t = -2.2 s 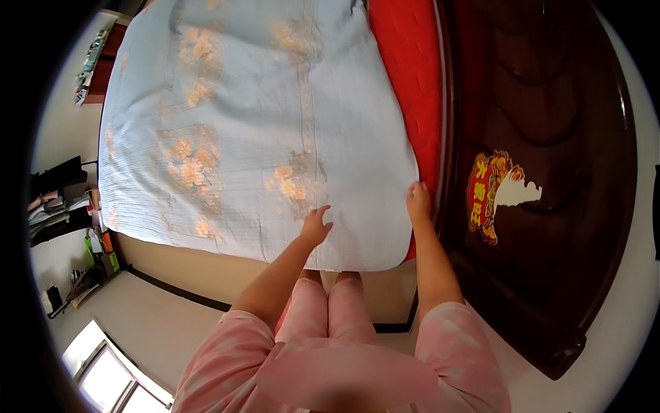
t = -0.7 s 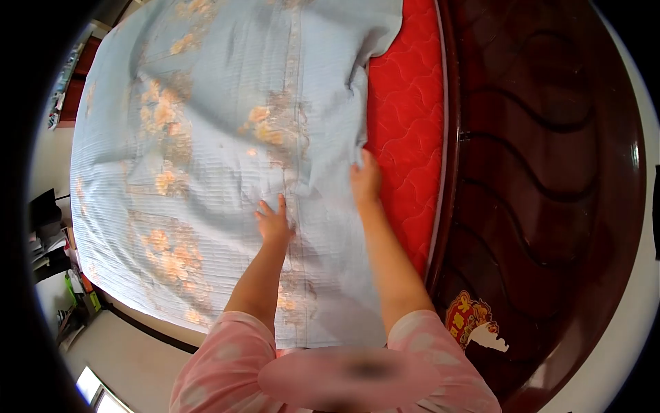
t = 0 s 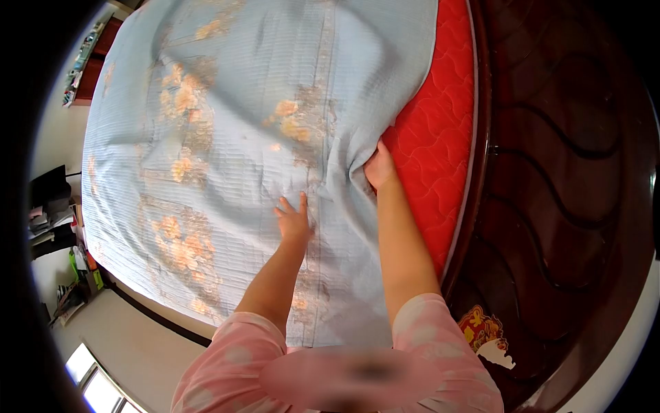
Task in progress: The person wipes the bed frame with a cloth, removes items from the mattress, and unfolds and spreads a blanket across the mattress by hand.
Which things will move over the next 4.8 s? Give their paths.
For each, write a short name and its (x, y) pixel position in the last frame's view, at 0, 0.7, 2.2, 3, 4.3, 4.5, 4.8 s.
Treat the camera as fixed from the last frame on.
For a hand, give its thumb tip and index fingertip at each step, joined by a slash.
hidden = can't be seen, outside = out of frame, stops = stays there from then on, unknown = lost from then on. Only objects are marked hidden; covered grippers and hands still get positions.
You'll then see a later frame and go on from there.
light blue floral blanket: (237, 160) (246, 165) (273, 236) (240, 271) (169, 236) (181, 212) (227, 175)
left hand: (310, 233)/(301, 193) (310, 233)/(300, 193) (316, 320)/(313, 302) (293, 359)/(291, 345) (300, 342)/(280, 316) (302, 305)/(284, 276) (302, 237)/(291, 203)
right hand: (379, 136)/(365, 131) (442, 171)/(428, 168) (410, 293)/(415, 290) (392, 347)/(397, 343) (422, 321)/(434, 307) (426, 280)/(437, 267) (425, 210)/(433, 199)

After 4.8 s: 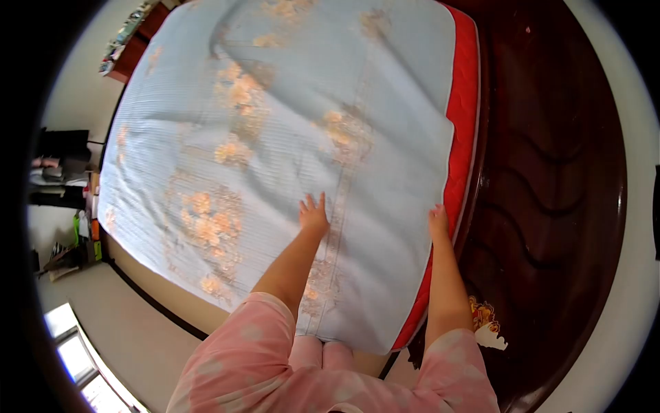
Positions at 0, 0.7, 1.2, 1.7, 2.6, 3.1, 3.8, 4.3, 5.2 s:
light blue floral blanket: (273, 160) (282, 149) (282, 156) (286, 181) (269, 235) (244, 161) (244, 161) (244, 161) (167, 224)
left hand: (326, 223)/(322, 192) (330, 214)/(324, 183) (330, 213)/(325, 184) (330, 216)/(326, 187) (288, 337)/(289, 321) (243, 362)/(238, 350) (189, 371)/(182, 361) (156, 326)/(153, 317) (161, 280)/(163, 278)
right hand: (429, 212)/(436, 205) (455, 136)/(454, 133) (436, 184)/(442, 175) (426, 219)/(440, 213) (384, 343)/(392, 340) (349, 361)/(360, 349) (253, 336)/(249, 325) (205, 320)/(205, 312) (168, 292)/(166, 279)

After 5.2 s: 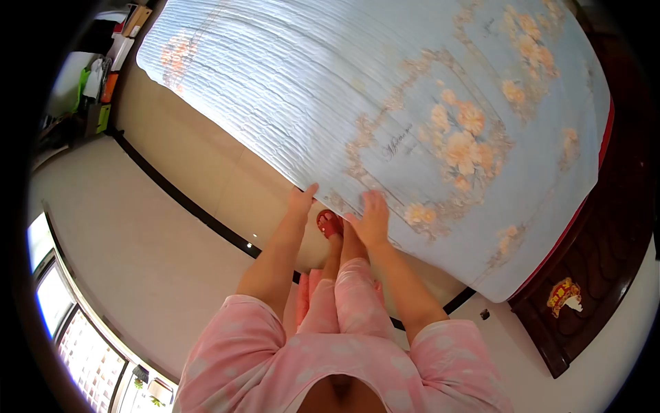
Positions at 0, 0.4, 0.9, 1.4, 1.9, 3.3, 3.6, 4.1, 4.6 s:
light blue floral blanket: (412, 108) (400, 105) (403, 69) (403, 69) (268, 24) outside outside outside outside
left hand: (315, 186)/(310, 181) (302, 198)/(301, 196) (243, 178)/(244, 174) (204, 135)/(203, 134) (179, 92)/(181, 92) (128, 57)/(131, 54) (128, 31)/(133, 34) (128, 37)/(129, 37) (130, 5)/(134, 4)
right hand: (355, 214)/(366, 194) (333, 215)/(329, 201) (338, 183)/(332, 165) (248, 137)/(248, 120) (197, 114)/(201, 90) (130, 41)/(145, 35) (132, 46)/(137, 40) (133, 54)/(139, 50) (148, 14)/(155, 10)

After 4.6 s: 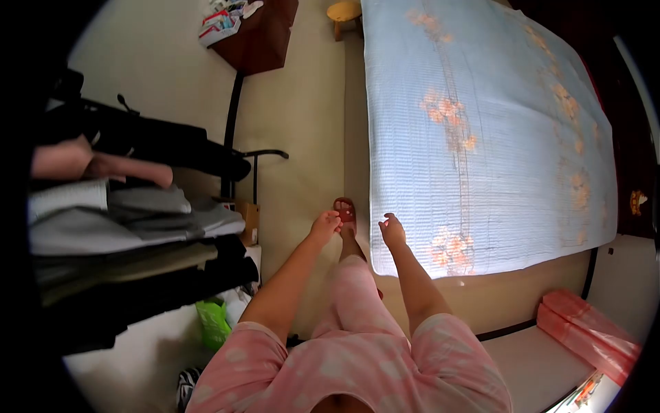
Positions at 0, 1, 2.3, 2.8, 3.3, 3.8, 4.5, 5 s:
light blue floral blanket: (490, 139) (465, 94) (441, 1) outside outside outside outside outside
left hand: (339, 218)/(338, 214) (352, 127)/(351, 130) (330, 33)/(324, 35) (345, 11)/(341, 15) outside/(349, 4) outside outside outside
right hand: (381, 224)/(386, 216) (378, 126)/(384, 119) (360, 42)/(367, 37) (364, 11)/(370, 9) (370, 9)/(372, 10) (366, 3)/(372, 1) outside outside

